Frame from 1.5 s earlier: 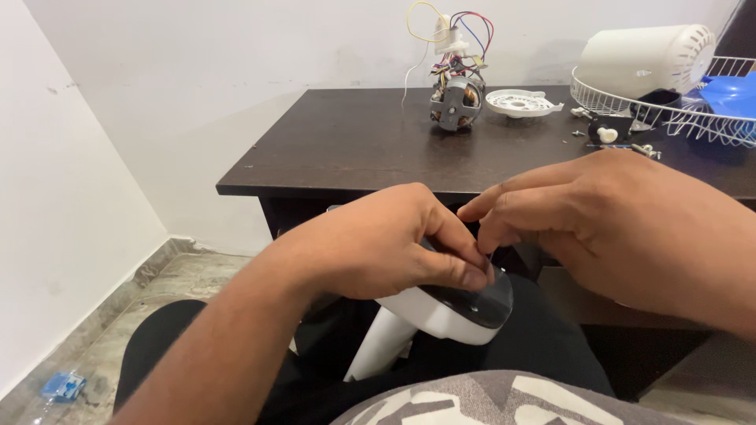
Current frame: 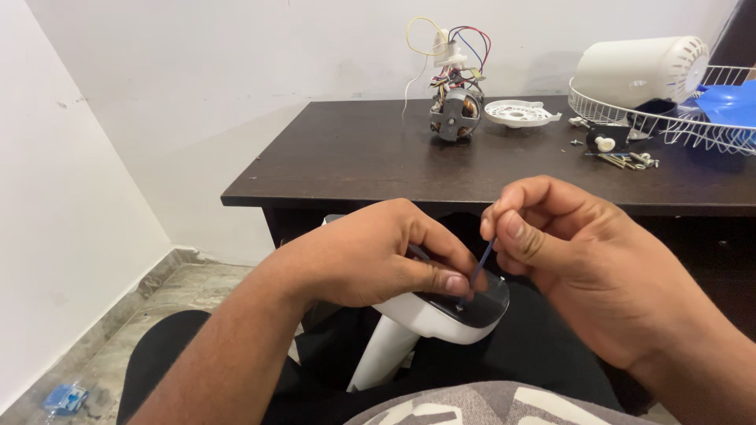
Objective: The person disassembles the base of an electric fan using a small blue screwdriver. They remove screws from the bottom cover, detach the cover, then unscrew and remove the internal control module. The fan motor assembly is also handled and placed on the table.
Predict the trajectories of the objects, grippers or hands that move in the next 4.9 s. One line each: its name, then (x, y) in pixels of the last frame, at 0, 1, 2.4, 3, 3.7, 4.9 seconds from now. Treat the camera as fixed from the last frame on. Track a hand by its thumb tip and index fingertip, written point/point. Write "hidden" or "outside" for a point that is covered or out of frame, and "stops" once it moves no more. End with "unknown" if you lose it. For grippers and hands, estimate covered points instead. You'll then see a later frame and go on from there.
small blue screwdriver: (483, 260) (477, 276) (476, 260) (476, 260) (478, 262) (481, 265)
left hand: (468, 293)/(482, 285) (459, 287)/(468, 292) (456, 291)/(470, 292) (459, 288)/(460, 294) (472, 273)/(471, 290) (484, 286)/(488, 290)
right hand: (503, 214)/(495, 225) (477, 253)/(469, 248) (499, 217)/(493, 225) (492, 227)/(489, 218) (497, 222)/(485, 223) (495, 231)/(478, 218)

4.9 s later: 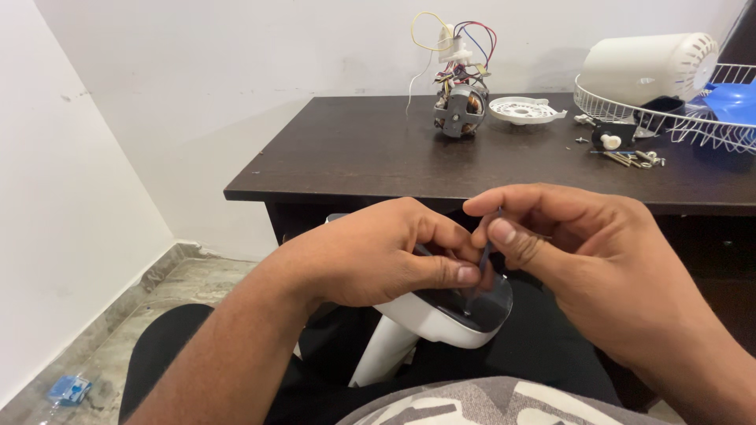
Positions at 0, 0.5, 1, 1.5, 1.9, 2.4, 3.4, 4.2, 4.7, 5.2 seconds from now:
white fan base with black cover: (425, 299) (422, 299) (417, 295) (413, 294) (412, 290) (413, 293) (409, 294) (409, 300) stops
small blue screwdriver: (484, 261) (484, 259) (485, 275) (486, 287) (484, 309) (490, 313) (473, 324) (467, 332) (470, 330) (463, 327)
small silver screw: (467, 313) (459, 310) (448, 302) (442, 298) (438, 293) (441, 295) (435, 296) (433, 305) stops
left hand: (487, 281)/(490, 286) (465, 284)/(464, 291) (438, 270)/(471, 271) (428, 277)/(461, 249) (430, 280)/(453, 272) (434, 287)/(453, 287) (431, 288)/(440, 284) (433, 302)/(440, 293) (431, 301)/(440, 292) (427, 306)/(437, 293)
right hand: (499, 226)/(481, 214) (494, 232)/(478, 201) (522, 257)/(514, 245) (533, 282)/(527, 269) (549, 350)/(531, 321) (558, 354)/(538, 336) (538, 382)/(510, 348) (529, 393)/(501, 366) (533, 386)/(503, 353) (513, 372)/(496, 349)

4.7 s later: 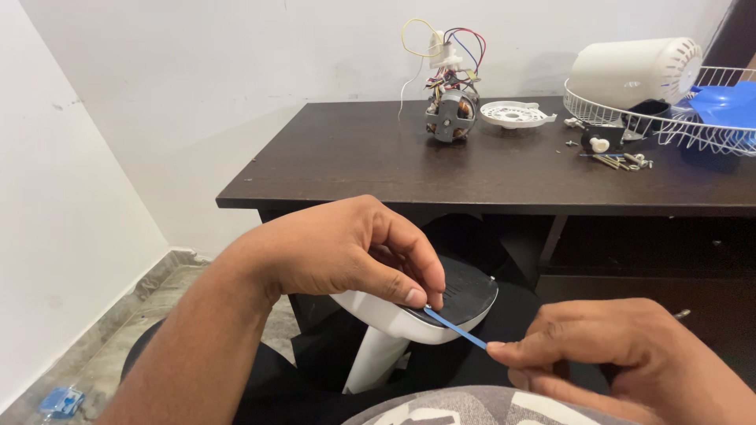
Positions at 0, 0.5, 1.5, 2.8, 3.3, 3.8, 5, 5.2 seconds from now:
white fan base with black cover: (404, 305) (402, 308) (401, 311) (412, 281) (407, 286) (402, 274) stops
small blue screwdriver: (465, 334) (458, 331) (458, 334) (447, 236) (446, 238) (417, 194) (398, 184) (397, 182)
small silver screw: (426, 308) (424, 311) (421, 315) (417, 292) (417, 292) (417, 292) (429, 304) (431, 305)
left hand: (424, 305)/(434, 296) (421, 311)/(431, 297) (415, 316)/(426, 298) (430, 248)/(425, 273) (448, 248)/(427, 280) (408, 205)/(403, 237) (387, 204)/(397, 223) (386, 204)/(396, 220)
right hand: (528, 389)/(498, 356) (508, 375)/(492, 352) (513, 383)/(493, 354) (496, 55)/(485, 48) unknown

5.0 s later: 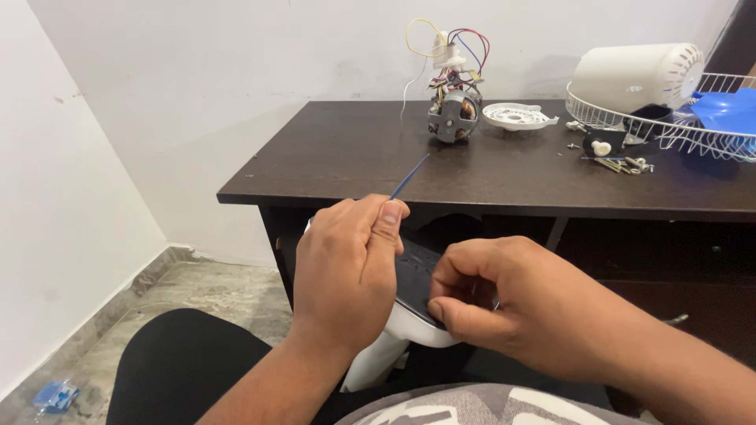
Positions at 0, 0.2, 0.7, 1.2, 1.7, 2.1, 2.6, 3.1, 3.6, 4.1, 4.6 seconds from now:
white fan base with black cover: (409, 283) (407, 281) (406, 282) (406, 281) (405, 280) (406, 279) (407, 279) (411, 277) (409, 275) (408, 275) (402, 269)
small blue screwdriver: (403, 184) (402, 182) (402, 183) (403, 184) (403, 184) (404, 183) (400, 182) (403, 179) (402, 179) (400, 179) (385, 181)
left hand: (392, 205)/(401, 224) (390, 204)/(400, 221) (388, 204)/(400, 220) (389, 204)/(400, 223) (389, 203)/(402, 222) (391, 202)/(403, 222) (388, 201)/(400, 221) (388, 198)/(402, 219) (389, 198)/(401, 218) (389, 197)/(400, 218) (376, 196)/(387, 206)
right hand: (438, 314)/(451, 321) (432, 312)/(432, 310) (432, 307)/(437, 314) (438, 307)/(437, 308) (440, 309)/(443, 318) (435, 304)/(442, 314) (460, 268)/(460, 269) (672, 165)/(675, 160) (643, 167)/(648, 164) (648, 169)/(650, 164) (654, 213)/(678, 195)

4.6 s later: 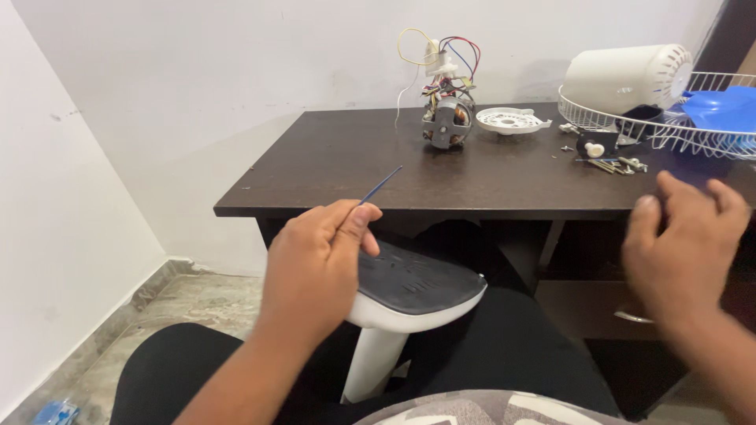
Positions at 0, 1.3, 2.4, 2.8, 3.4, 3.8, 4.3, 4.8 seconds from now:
white fan base with black cover: (392, 279) (372, 315) (350, 299) (350, 299) (359, 299) (363, 300) (371, 304) (381, 299)
small blue screwdriver: (372, 192) (355, 255) (507, 296) (500, 290) (498, 290) (506, 290) (500, 303) (506, 301)
small silver screw: (482, 276) (482, 276) (482, 276) (464, 325) (473, 329) (479, 333) (486, 348) (492, 339)
left hand: (363, 207)/(376, 216) (355, 270)/(363, 262) (315, 258)/(313, 257) (320, 260)/(276, 180) (325, 248)/(298, 200) (311, 238)/(271, 227) (316, 238)/(289, 227) (302, 246)/(284, 238)
right hand: (639, 211)/(661, 191) (455, 255)/(433, 240) (521, 291)/(525, 279) (516, 289)/(522, 273) (511, 296)/(507, 262) (511, 302)/(509, 247) (505, 304)/(496, 264) (512, 300)/(497, 265)

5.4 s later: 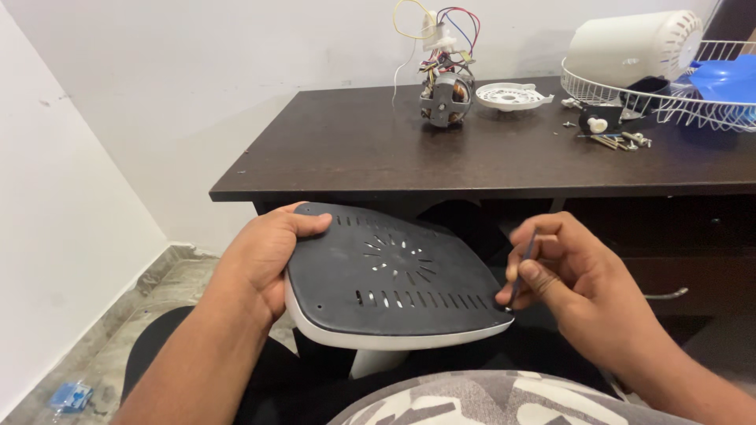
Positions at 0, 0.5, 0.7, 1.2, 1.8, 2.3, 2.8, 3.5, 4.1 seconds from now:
white fan base with black cover: (395, 269) (394, 270) (392, 269) (396, 271) (406, 276) (399, 273) (393, 277) (383, 281) (381, 280)
small blue screwdriver: (521, 270) (527, 272) (527, 271) (527, 275) (539, 280) (537, 280) (530, 281) (519, 295) (529, 281)
left hand: (326, 216)/(336, 208) (320, 214)/(328, 207) (318, 214)/(326, 208) (321, 212)/(328, 208) (329, 209)/(331, 208) (322, 212)/(327, 208) (313, 213)/(320, 213) (299, 220)/(305, 214) (300, 219)/(306, 215)
right hand: (518, 266)/(515, 242) (533, 269)/(530, 242) (537, 263)/(521, 241) (534, 270)/(527, 230) (543, 281)/(539, 245) (549, 275)/(543, 249) (536, 258)/(528, 256) (528, 280)/(535, 282) (532, 275)/(522, 283)

